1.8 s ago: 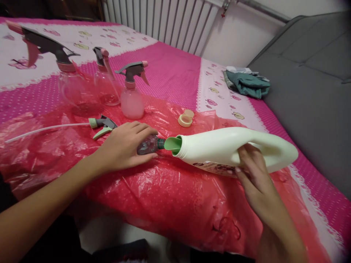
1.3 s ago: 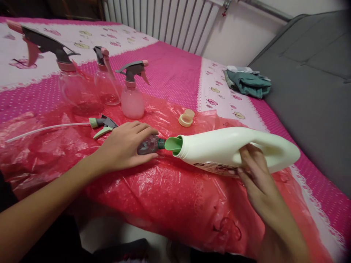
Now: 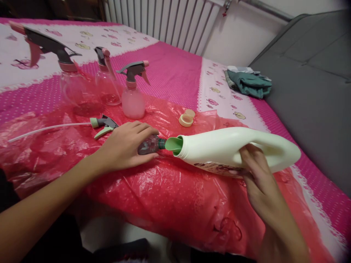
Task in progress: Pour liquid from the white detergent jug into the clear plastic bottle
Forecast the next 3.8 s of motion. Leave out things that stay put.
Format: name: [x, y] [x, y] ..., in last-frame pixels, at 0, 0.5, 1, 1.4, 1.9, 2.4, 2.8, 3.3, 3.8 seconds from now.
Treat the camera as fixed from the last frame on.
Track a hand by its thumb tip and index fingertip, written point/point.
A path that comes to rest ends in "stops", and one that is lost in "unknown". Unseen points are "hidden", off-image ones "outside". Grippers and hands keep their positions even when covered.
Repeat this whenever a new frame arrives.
right hand: [242, 166]/[234, 145] [238, 165]/[233, 145] [237, 165]/[232, 145] [238, 165]/[234, 145] [235, 165]/[233, 144] stops

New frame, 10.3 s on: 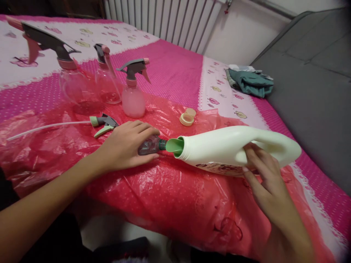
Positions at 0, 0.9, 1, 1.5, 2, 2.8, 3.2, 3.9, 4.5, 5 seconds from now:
right hand: [243, 165]/[245, 144] [245, 165]/[245, 143] [244, 165]/[246, 143] [244, 165]/[245, 144] [244, 165]/[245, 143] [246, 166]/[243, 144] [246, 165]/[241, 144] [249, 166]/[241, 145] stops

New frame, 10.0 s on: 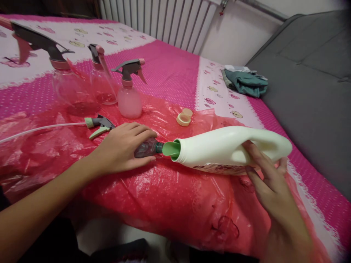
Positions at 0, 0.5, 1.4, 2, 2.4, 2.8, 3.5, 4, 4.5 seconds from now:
right hand: [249, 165]/[244, 143] [246, 164]/[241, 144] [243, 164]/[240, 144] [241, 164]/[240, 145] [240, 164]/[238, 144] [242, 164]/[238, 146] [243, 165]/[235, 146] [241, 163]/[235, 146] [215, 167]/[230, 145]

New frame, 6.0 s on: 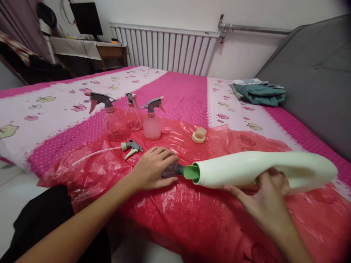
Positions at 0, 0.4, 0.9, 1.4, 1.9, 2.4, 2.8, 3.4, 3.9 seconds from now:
white detergent jug: [260, 171] [264, 173] [266, 174] [267, 177] [270, 179] [268, 181] [265, 181] [267, 179] [269, 177]
right hand: [227, 179]/[244, 167] [225, 179]/[247, 163] [225, 178]/[258, 154] [232, 184]/[257, 148] [225, 186]/[243, 159] [231, 186]/[247, 158] [232, 190]/[247, 160] [230, 186]/[246, 160] [231, 179]/[240, 164]

